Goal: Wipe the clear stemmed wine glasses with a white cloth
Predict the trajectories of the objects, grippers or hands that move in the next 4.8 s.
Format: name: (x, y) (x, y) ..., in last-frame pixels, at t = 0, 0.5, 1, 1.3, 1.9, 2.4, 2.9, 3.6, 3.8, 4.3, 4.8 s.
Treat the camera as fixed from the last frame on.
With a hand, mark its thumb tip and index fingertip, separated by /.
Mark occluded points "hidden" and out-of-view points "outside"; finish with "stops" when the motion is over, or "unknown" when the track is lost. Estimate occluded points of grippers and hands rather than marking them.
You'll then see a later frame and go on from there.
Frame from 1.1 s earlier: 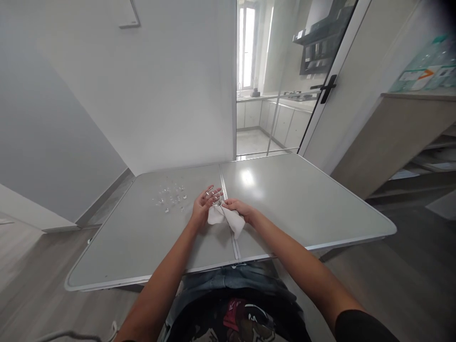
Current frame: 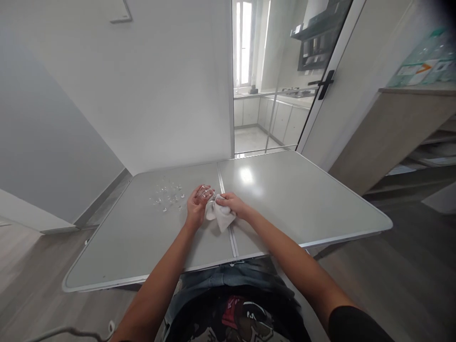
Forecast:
white cloth: (222, 214) (223, 212) (223, 211) (223, 210) (228, 216) (221, 217) (221, 210) (219, 212) (223, 212) (228, 196) (222, 196)
right hand: (216, 200)/(218, 205) (218, 204)/(213, 197) unknown

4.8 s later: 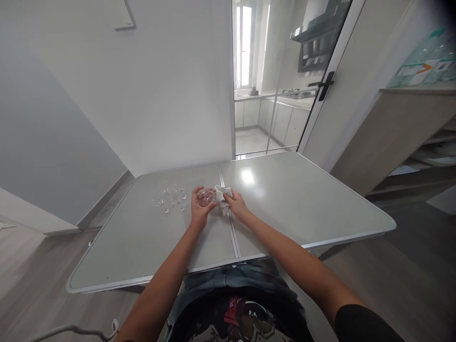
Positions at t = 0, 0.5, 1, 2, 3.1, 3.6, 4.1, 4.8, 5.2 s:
white cloth: (223, 198) (229, 196) (221, 194) (221, 199) (215, 192) (222, 201) (217, 194) (228, 191) (220, 195)
clear stemmed wine glass: (209, 197) (205, 200) (204, 201) (204, 205) (199, 202) (203, 203) (200, 203) (202, 200) (210, 199)
left hand: (216, 203)/(204, 190) (213, 199)/(211, 197) (215, 198)/(213, 198) (216, 201)/(214, 200) (216, 200)/(212, 200) (217, 202)/(214, 201) (215, 201)/(212, 201) (213, 197)/(211, 197) (216, 203)/(218, 203)
right hand: (222, 194)/(220, 192) (234, 188)/(233, 192) (224, 194)/(222, 188) (224, 194)/(222, 193) (219, 203)/(212, 193) (223, 192)/(216, 193) (221, 199)/(215, 195) (230, 189)/(229, 191) (219, 202)/(218, 202)

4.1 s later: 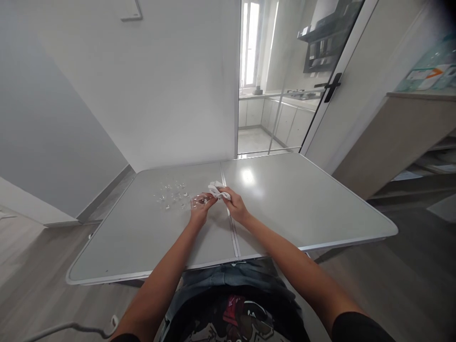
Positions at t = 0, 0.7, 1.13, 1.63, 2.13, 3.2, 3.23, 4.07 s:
white cloth: (219, 192) (229, 189) (221, 193) (220, 199) (234, 195) (247, 192) (248, 191) hidden
clear stemmed wine glass: (202, 200) (204, 198) (212, 197) (217, 195) (238, 194) (229, 181) (229, 181) (224, 180)
left hand: (216, 199)/(213, 199) (215, 195)/(212, 195) (217, 201)/(219, 201) (217, 197)/(214, 191) (207, 193)/(206, 189) (221, 202)/(219, 210) (223, 204)/(219, 213) (193, 201)/(194, 205)
right hand: (222, 197)/(217, 193) (232, 188)/(230, 189) (220, 200)/(218, 200) (222, 205)/(221, 204) (235, 192)/(234, 196) (240, 181)/(241, 184) (241, 181)/(243, 184) unknown

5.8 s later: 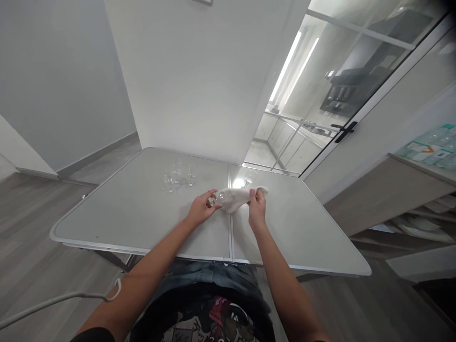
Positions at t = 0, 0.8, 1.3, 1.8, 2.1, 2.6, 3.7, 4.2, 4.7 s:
white cloth: (237, 199) (234, 210) (236, 200) (232, 204) (233, 205) (234, 204) (230, 200) stops
clear stemmed wine glass: (219, 199) (227, 211) (228, 205) (227, 207) (228, 207) (228, 207) (227, 203) stops
left hand: (221, 205)/(218, 192) (226, 221)/(225, 206) (226, 216)/(225, 202) (225, 216)/(226, 202) (225, 217)/(225, 202) (226, 217)/(225, 202) (225, 212)/(224, 199) (227, 214)/(227, 201) (226, 212)/(223, 198)
right hand: (250, 190)/(248, 196) (236, 220)/(235, 198) (236, 213)/(239, 191) (237, 207)/(232, 191) (245, 201)/(232, 194) (245, 198)/(231, 196) (233, 201)/(228, 193) (235, 202)/(230, 193) (235, 197)/(231, 193)

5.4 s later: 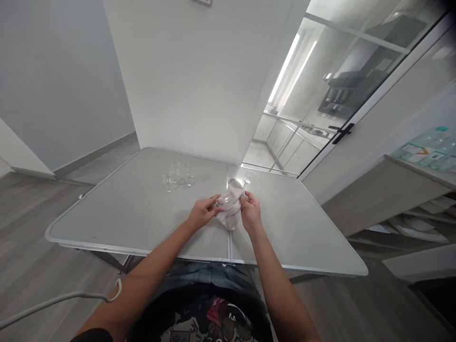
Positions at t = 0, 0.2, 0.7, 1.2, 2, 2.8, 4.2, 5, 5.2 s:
white cloth: (233, 202) (232, 208) (225, 202) (220, 223) (228, 200) (230, 207) (217, 211) (226, 213) (227, 219)
clear stemmed wine glass: (224, 201) (227, 206) (222, 193) (218, 200) (225, 200) (227, 204) (219, 192) (223, 194) (219, 195)
left hand: (223, 210)/(222, 197) (225, 215)/(224, 202) (222, 201)/(216, 200) (215, 205)/(218, 202) (218, 206)/(216, 209) (220, 209)/(213, 214) (214, 200)/(205, 207) (216, 207)/(214, 207) (216, 199)/(211, 194)
right hand: (242, 195)/(241, 192) (242, 194)/(237, 196) (237, 190)/(226, 191) (217, 204)/(210, 203) (244, 187)/(240, 190) (238, 190)/(230, 194) (231, 198)/(220, 194) (223, 201)/(224, 198) (221, 205)/(222, 205)

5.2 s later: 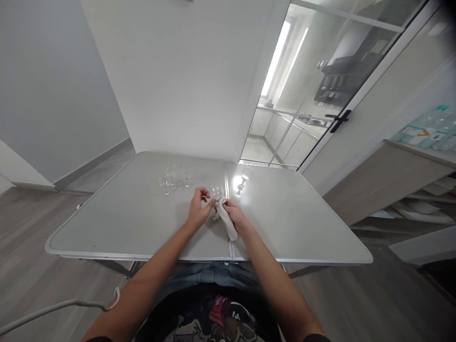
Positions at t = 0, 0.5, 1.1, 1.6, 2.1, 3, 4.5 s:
white cloth: (226, 218) (221, 197) (218, 200) (219, 200) (222, 212) (218, 210) (217, 211)

